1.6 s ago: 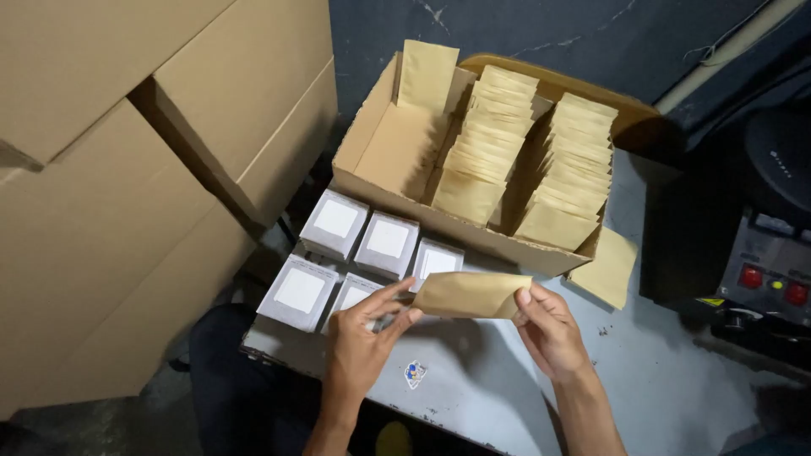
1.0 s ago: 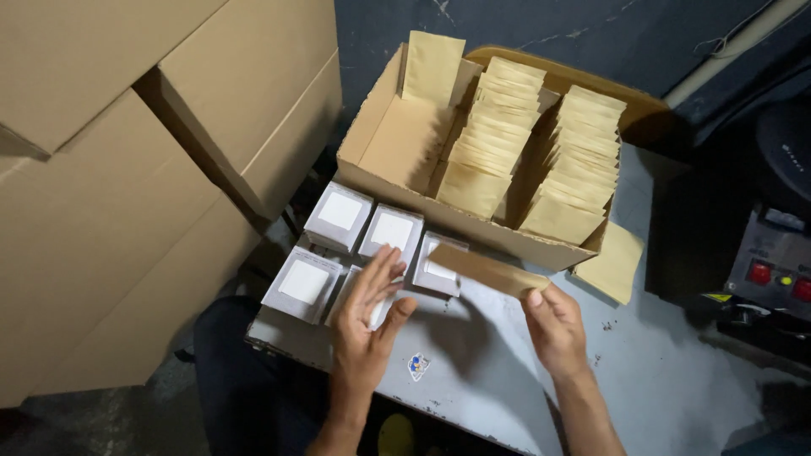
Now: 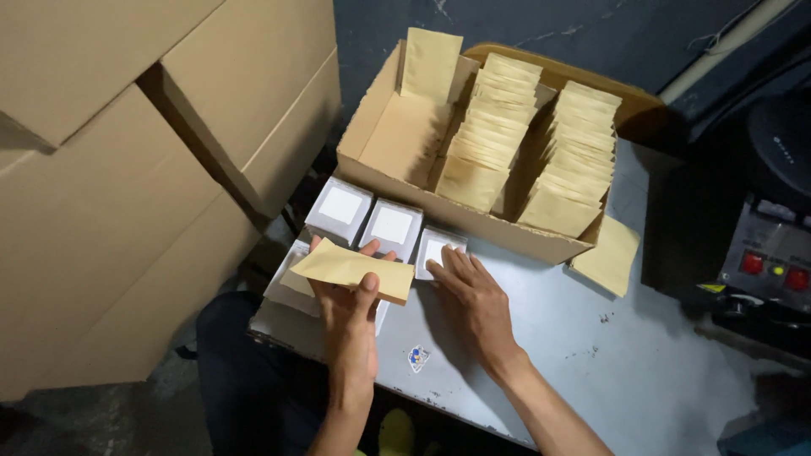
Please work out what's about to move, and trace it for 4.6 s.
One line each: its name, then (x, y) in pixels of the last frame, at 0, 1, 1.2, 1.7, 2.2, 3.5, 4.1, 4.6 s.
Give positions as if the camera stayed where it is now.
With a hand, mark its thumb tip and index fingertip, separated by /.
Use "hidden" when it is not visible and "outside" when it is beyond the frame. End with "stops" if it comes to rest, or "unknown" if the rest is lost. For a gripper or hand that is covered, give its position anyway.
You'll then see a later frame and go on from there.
tan paper pouch: (355, 271) (399, 263) (401, 265) (411, 271) (416, 275) (427, 288) (459, 250) (444, 55)
flat white sachet: (441, 253) (488, 285) (481, 283) (485, 289) hidden hidden hidden hidden
left hand: (372, 278)/(316, 239) (407, 253)/(375, 236) (410, 259)/(380, 243) (434, 276)/(375, 248) (444, 280)/(383, 252) (403, 269)/(413, 298) (452, 230)/(441, 223) (417, 27)/(415, 25)
right hand: (447, 284)/(430, 262) (487, 289)/(499, 282) (491, 290)/(483, 280) (484, 293)/(481, 282) (480, 297)/(464, 284) (447, 324)/(439, 310) (483, 245)/(505, 232) (493, 37)/(489, 19)

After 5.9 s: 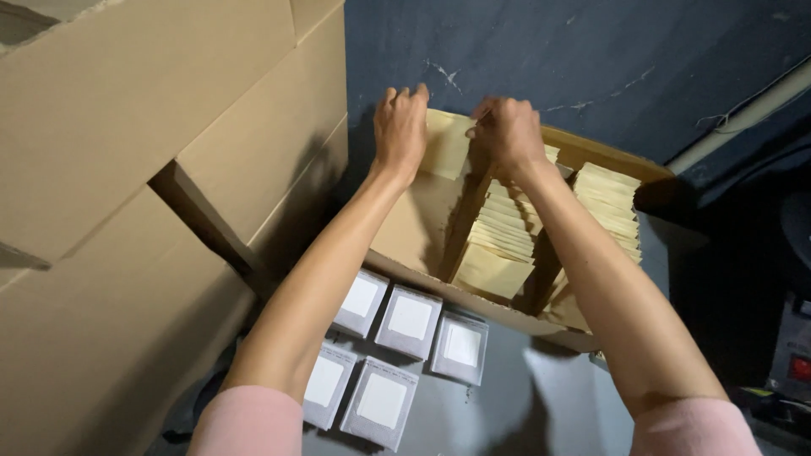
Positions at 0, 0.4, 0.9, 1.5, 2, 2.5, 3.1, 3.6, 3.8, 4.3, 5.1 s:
tan paper pouch: (647, 357) (647, 357) (647, 357) (647, 357) (657, 350) (616, 400) (522, 405) (515, 411) outside (497, 396) (506, 403)
left hand: (418, 121)/(420, 100) (442, 157)/(439, 145) (443, 352)/(439, 328) (476, 435)/(471, 413) (499, 453)/(497, 432) outside/(492, 373) (496, 417)/(448, 354) (488, 412)/(475, 394) (452, 421)/(493, 393) (471, 407)/(465, 417) (468, 409)/(468, 416)
right hand: (478, 126)/(474, 120) (570, 117)/(575, 112) (675, 344)/(669, 333) (645, 388)/(631, 356) (640, 386)/(634, 371) (659, 396)/(677, 333) (576, 411)/(556, 419) (539, 408)/(536, 374) (561, 447)/(548, 438) (556, 394)/(537, 371) (547, 392)/(557, 374)

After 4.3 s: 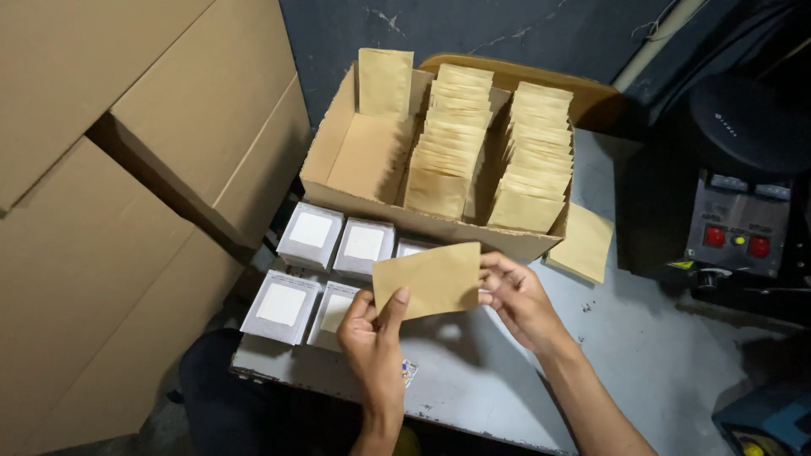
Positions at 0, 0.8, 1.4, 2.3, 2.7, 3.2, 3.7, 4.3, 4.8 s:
tan paper pouch: (427, 281) (438, 288) (427, 293) (432, 292) (431, 297) (445, 286) (429, 304) (396, 299) (320, 297)
left hand: (403, 291)/(401, 303) (405, 297)/(408, 306) (386, 301)/(394, 298) (390, 305)/(399, 309) (393, 306)/(393, 287) (401, 316)/(395, 299) (374, 302)/(379, 292) (411, 319)/(352, 261) (338, 301)/(274, 268)
right hand: (486, 280)/(473, 267) (481, 282)/(490, 267) (466, 285)/(465, 295) (477, 280)/(462, 283) (474, 289)/(452, 278) (492, 271)/(480, 292) (476, 298)/(458, 284) (428, 350)/(419, 310) (407, 303)/(409, 271)

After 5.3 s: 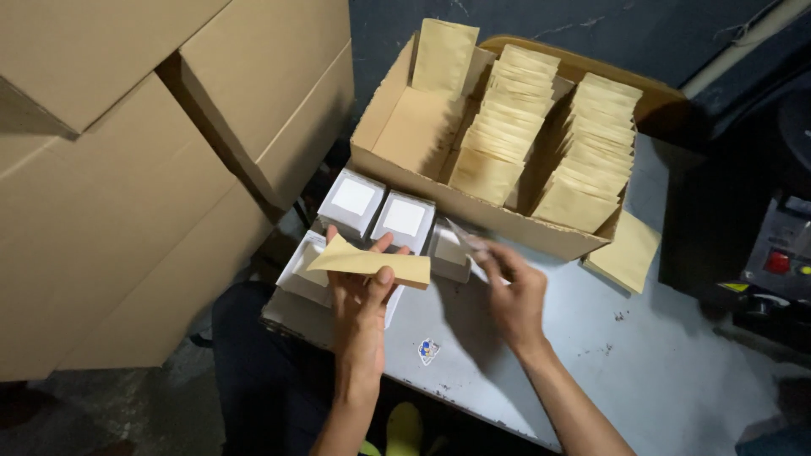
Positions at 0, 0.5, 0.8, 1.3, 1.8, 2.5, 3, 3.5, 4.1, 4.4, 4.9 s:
tan paper pouch: (371, 263) (400, 254) (412, 258) (418, 265) (428, 268) (475, 294) (444, 284) (471, 248) (448, 46) (442, 53) (437, 55)
flat white sachet: (466, 241) (512, 262) (503, 272) (496, 278) hidden hidden hidden hidden hidden hidden hidden
left hand: (386, 271)/(333, 229) (403, 250)/(365, 222) (420, 255)/(384, 225) (434, 268)/(374, 236) (442, 271)/(391, 239) (462, 274)/(460, 248) (420, 259)/(429, 265) (451, 226)/(447, 225) (427, 14)/(428, 13) (412, 29)/(416, 40) (416, 15)/(417, 31)
right hand: (479, 255)/(476, 242) (513, 274)/(536, 268) (490, 281)/(506, 276) (485, 282)/(483, 271) (495, 285)/(495, 260) (493, 282)/(491, 272) (466, 321)/(455, 313) (502, 238)/(512, 227) (496, 27)/(501, 21) (481, 45)/(483, 42) (475, 40)/(479, 40)

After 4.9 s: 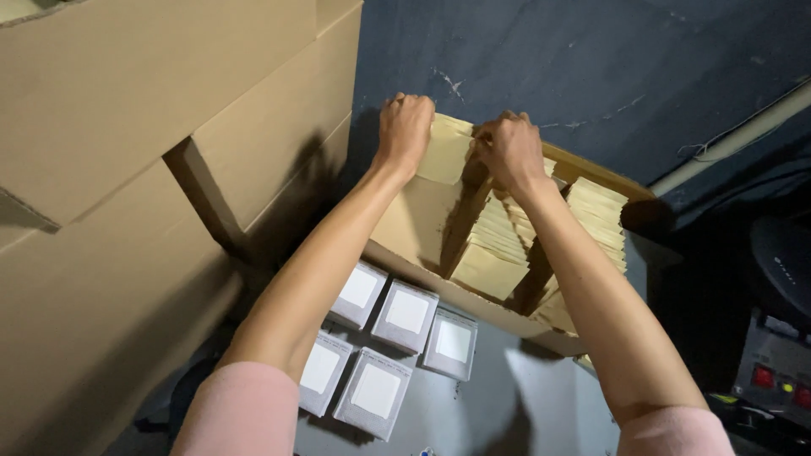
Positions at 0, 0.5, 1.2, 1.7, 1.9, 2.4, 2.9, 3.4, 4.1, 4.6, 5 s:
tan paper pouch: (638, 371) (638, 371) (638, 371) (638, 371) (649, 360) (729, 368) (535, 409) (551, 446) outside (515, 432) (521, 435)
left hand: (427, 115)/(426, 127) (422, 116)/(429, 107) (395, 281)/(397, 262) (443, 396)/(443, 374) (449, 404)/(448, 383) (476, 440)/(475, 414) (477, 410)/(471, 402) (496, 436)/(466, 380) outside/(483, 391) (467, 419)/(458, 414) (461, 414)/(457, 416)
right hand: (481, 142)/(484, 141) (485, 143)/(486, 137) (726, 299)/(728, 298) (603, 387)/(609, 362) (621, 384)/(609, 364) (751, 386)/(763, 385) (531, 399)/(531, 370) (566, 408)/(561, 431) outside (534, 399)/(541, 378) (535, 406)/(557, 402)

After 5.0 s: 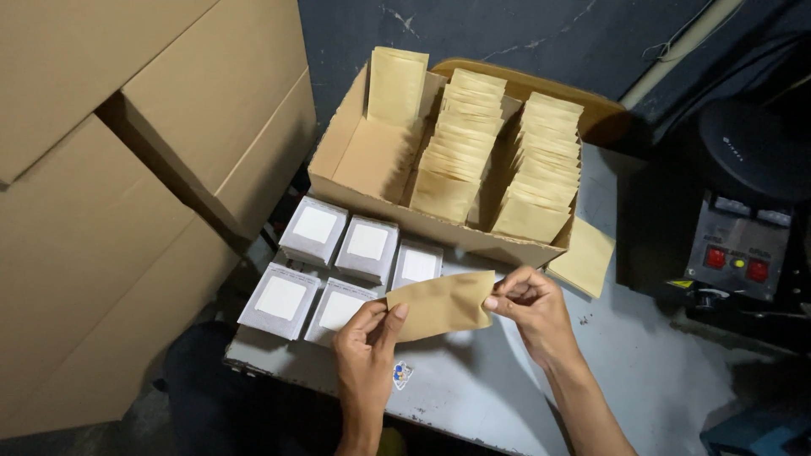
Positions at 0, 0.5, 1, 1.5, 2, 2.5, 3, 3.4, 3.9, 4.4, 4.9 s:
tan paper pouch: (440, 305) (445, 305) (442, 304) (442, 316) (462, 296) (471, 279) (407, 299) (325, 294) (313, 297) (361, 282) (373, 285)
flat white sachet: (417, 265) (417, 265) (417, 265) (417, 265) (417, 265) (417, 265) (417, 265) (417, 265) (415, 267) (480, 278) (459, 297)
left hand: (403, 308)/(405, 314) (405, 313)/(405, 307) (402, 312)/(405, 310) (393, 312)/(399, 306) (417, 324)/(400, 300) (414, 313)/(386, 270) (430, 329)/(356, 264) (346, 305)/(280, 267) (326, 306)/(272, 272) (365, 280)/(324, 256) (383, 286)/(338, 261)
right hand: (485, 302)/(504, 295) (490, 304)/(489, 298) (488, 303)/(481, 299) (493, 303)/(471, 299) (509, 289)/(490, 294) (518, 290)/(501, 285) (441, 352)/(430, 321) (423, 310)/(423, 279) (440, 291)/(433, 276) (482, 286)/(490, 278) (463, 299)/(467, 298)

